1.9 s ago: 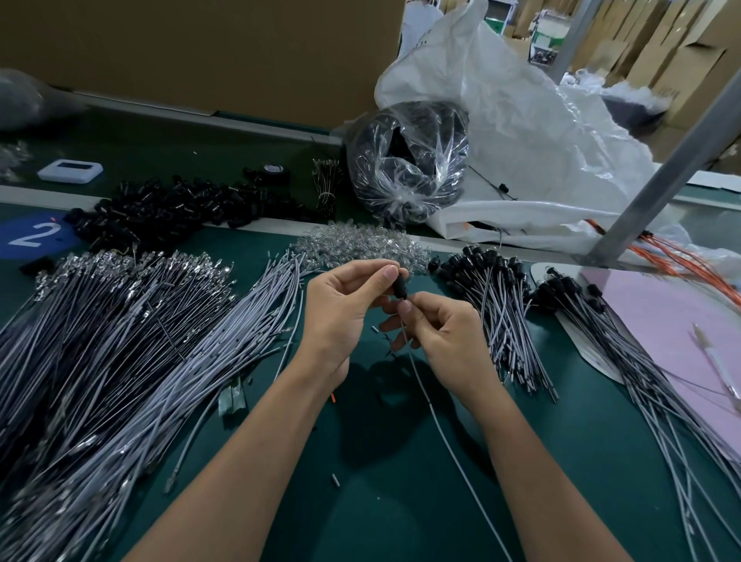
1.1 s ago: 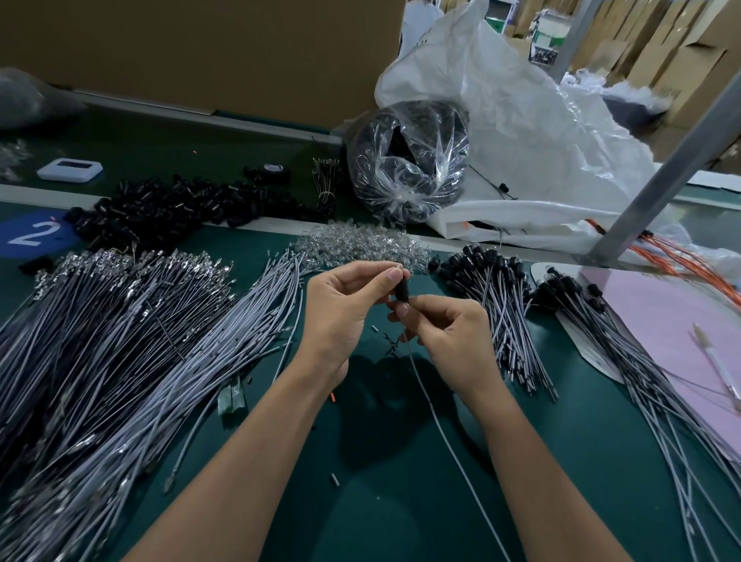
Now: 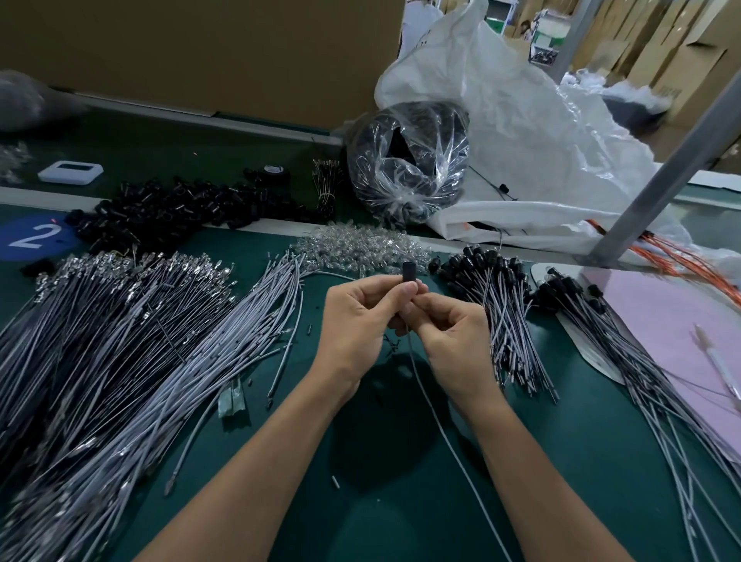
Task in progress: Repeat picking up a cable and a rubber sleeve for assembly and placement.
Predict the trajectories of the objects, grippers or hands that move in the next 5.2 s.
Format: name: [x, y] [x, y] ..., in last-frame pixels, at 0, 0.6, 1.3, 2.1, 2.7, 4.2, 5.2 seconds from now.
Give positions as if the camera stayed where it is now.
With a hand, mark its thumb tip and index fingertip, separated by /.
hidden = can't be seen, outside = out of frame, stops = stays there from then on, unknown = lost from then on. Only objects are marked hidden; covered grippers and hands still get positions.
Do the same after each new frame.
grey cable: [435, 417] [416, 407] [330, 406] [320, 419] [317, 420] [312, 438] [571, 364]
black rubber sleeve: [409, 272] [375, 254] [375, 277] [397, 288] [402, 291] [413, 306] [588, 266]
left hand: [414, 285]/[423, 285] [383, 265]/[396, 273] [371, 272]/[376, 273] [398, 301]/[399, 280] [403, 303]/[402, 281] [406, 312]/[410, 299] [372, 249]/[395, 260]
right hand: [400, 303]/[393, 305] [379, 308]/[372, 319] [404, 283]/[398, 276] [408, 285]/[408, 282] [414, 288]/[406, 281] [418, 305]/[418, 303] unknown

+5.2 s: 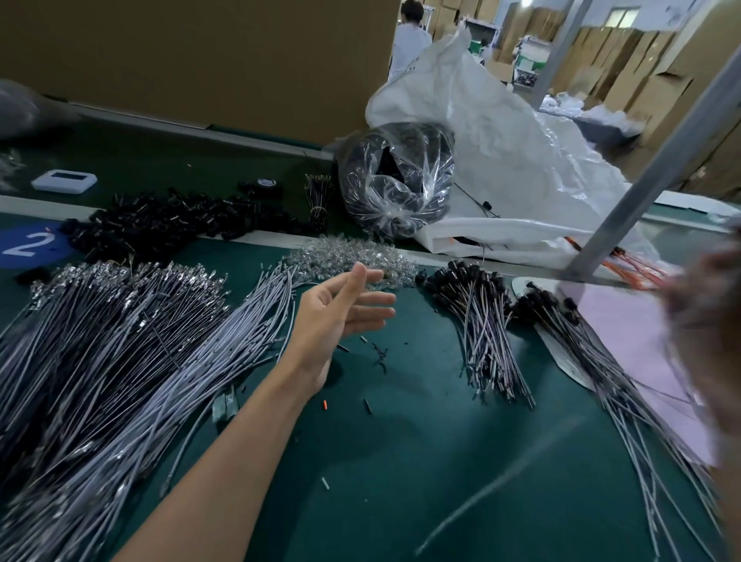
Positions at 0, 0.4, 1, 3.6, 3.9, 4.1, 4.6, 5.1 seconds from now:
grey cable: [546, 373] [634, 347] hidden hidden hidden hidden hidden hidden
black rubber sleeve: [561, 282] [626, 267] hidden hidden hidden hidden hidden hidden
grey cable: hidden hidden hidden hidden [589, 219] [537, 271] [466, 427] [435, 388]
left hand: [363, 265]/[384, 275] [367, 280]/[379, 295] [301, 309]/[286, 283] [349, 272]/[328, 326] [338, 265]/[323, 319] [324, 267]/[314, 316] [298, 297]/[302, 281] [164, 317]/[174, 318]

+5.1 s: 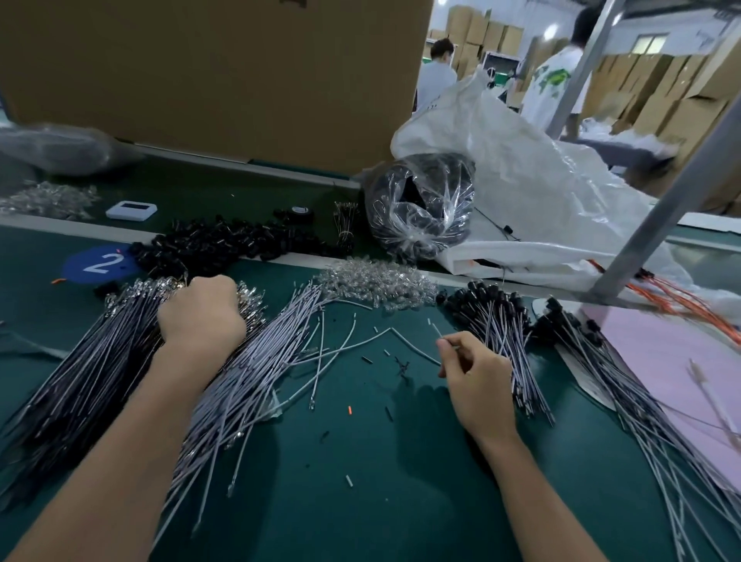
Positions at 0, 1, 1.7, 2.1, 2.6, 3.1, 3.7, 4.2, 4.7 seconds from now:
grey cable: [454, 400] [455, 403] [465, 418] [465, 416] [464, 420] [468, 410] [430, 346] [430, 349] [464, 416]
short black wire: hidden [392, 233] [436, 338] [453, 343] [447, 357] [448, 326] hidden hidden [419, 309]
left hand: [211, 324]/[220, 325] [392, 247]/[402, 247] [435, 309]/[440, 306] [402, 303]/[425, 294] [437, 346]/[454, 342] [412, 310]/[421, 314] [288, 265]/[288, 258] [264, 260]/[265, 259] [398, 291]/[416, 288]
right hand: [440, 340]/[436, 350] [436, 298]/[426, 301] [438, 296]/[429, 296] [449, 298]/[438, 299] [442, 305]/[433, 305] [445, 306]/[440, 308] [409, 319]/[405, 322] [409, 317]/[405, 321] [430, 309]/[425, 313]

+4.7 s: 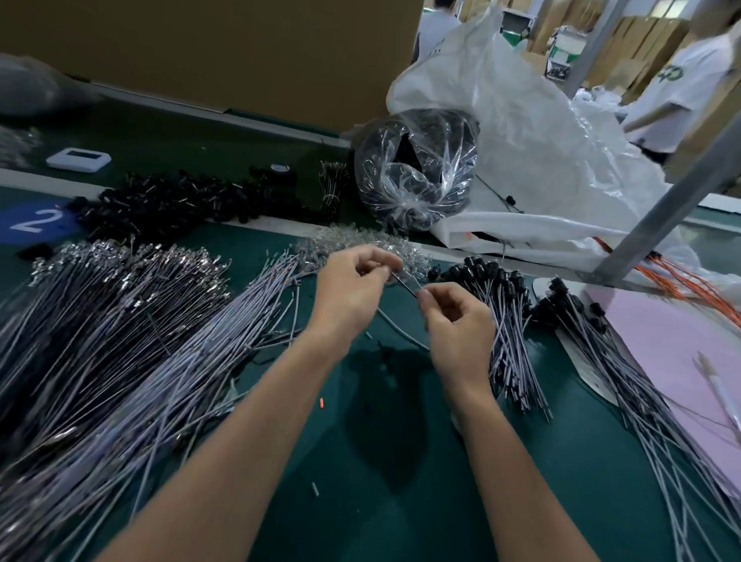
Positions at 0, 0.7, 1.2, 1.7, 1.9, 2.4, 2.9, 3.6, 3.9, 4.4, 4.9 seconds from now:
short black wire: [408, 290] [400, 309] [400, 307] [404, 305] [407, 309] [404, 313] [411, 318] [404, 320] [405, 322] [413, 306] [420, 299]
black rubber sleeve: [366, 267] [355, 293] [354, 294] [359, 293] [368, 296] [366, 299] [369, 305] [361, 301] [363, 304] [362, 300] [375, 286]
left hand: [384, 268]/[405, 266] [405, 282]/[405, 278] [393, 286]/[396, 286] [394, 281]/[395, 289] [394, 286]/[395, 303] [393, 283]/[395, 308] [409, 298]/[399, 298] [402, 295]/[394, 292] [400, 294]/[392, 294] [357, 289]/[382, 277] [384, 298]/[384, 278]
right hand: [420, 291]/[414, 295] [408, 297]/[402, 301] [410, 296]/[406, 298] [413, 294]/[409, 297] [416, 296]/[412, 299] [412, 300]/[407, 303] [418, 297]/[410, 309] [412, 303]/[405, 312] [413, 304]/[404, 315] [428, 291]/[424, 294] [439, 287]/[436, 290]

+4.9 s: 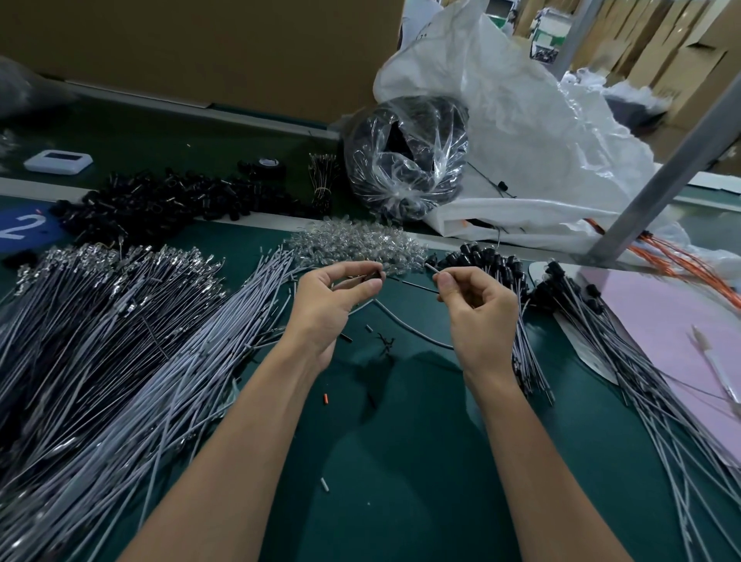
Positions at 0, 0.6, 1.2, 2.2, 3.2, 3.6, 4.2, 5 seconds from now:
grey cable: [468, 394] [469, 397] [464, 407] [456, 397] [460, 399] [459, 400] [458, 399] [444, 321]
short black wire: [419, 286] [421, 288] [418, 298] [388, 278] [371, 267] [372, 267] [381, 272] [373, 261]
black rubber sleeve: [373, 276] [382, 281] [401, 298] [416, 285] [390, 274] [388, 270] [403, 282] [418, 289]
left hand: [383, 288]/[382, 267] [394, 291]/[392, 270] [412, 311]/[411, 289] [408, 283]/[399, 275] [378, 265]/[377, 261] [375, 264]/[373, 265] [395, 274]/[394, 269] [353, 247]/[356, 243]
right hand: [438, 273]/[435, 277] [440, 273]/[435, 276] [425, 278]/[420, 284] [424, 276]/[420, 273] [412, 284]/[410, 288] [413, 284]/[411, 282] [403, 292]/[411, 278] [407, 294]/[419, 292]

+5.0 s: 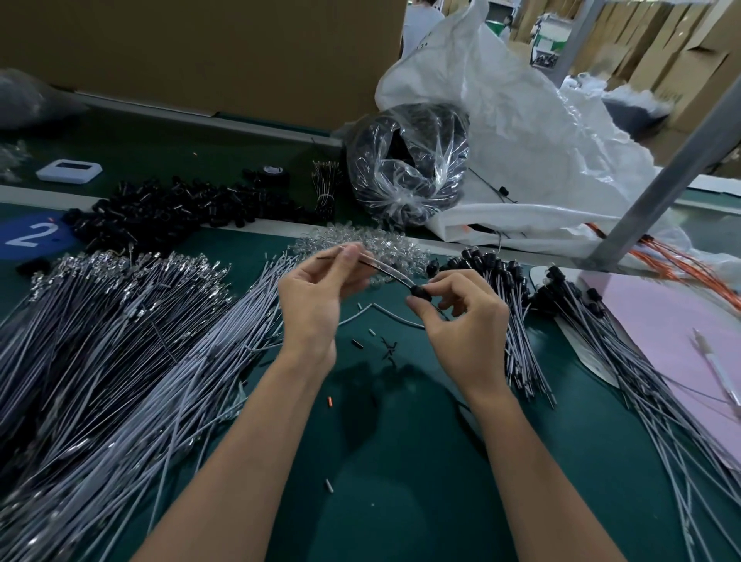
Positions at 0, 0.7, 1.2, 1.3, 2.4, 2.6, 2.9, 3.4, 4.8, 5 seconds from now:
grey cable: [446, 324] [271, 227] [604, 409] [567, 396] [508, 423] [495, 424] [484, 432] stops
short black wire: [376, 265] [369, 272] hidden hidden [416, 332] [423, 350] [422, 356] stops
black rubber sleeve: [420, 293] [422, 289] [514, 274] [492, 267] [391, 262] [389, 267] [396, 273] [404, 284] stops
left hand: [356, 252]/[359, 248] [109, 155]/[139, 158] [291, 148]/[332, 198] [400, 228]/[406, 260] [401, 268]/[400, 262] [390, 276]/[396, 266] [397, 277]/[400, 269] [400, 272]/[403, 263] [395, 271]/[393, 265] [400, 272]/[397, 267]
right hand: [409, 298]/[422, 296] [406, 297]/[418, 291] [487, 264]/[467, 258] [494, 267]/[468, 259] [399, 299]/[391, 294] [400, 301]/[391, 300] [393, 304]/[391, 308] [398, 299]/[398, 301] [393, 306]/[400, 308] [392, 305]/[403, 309]

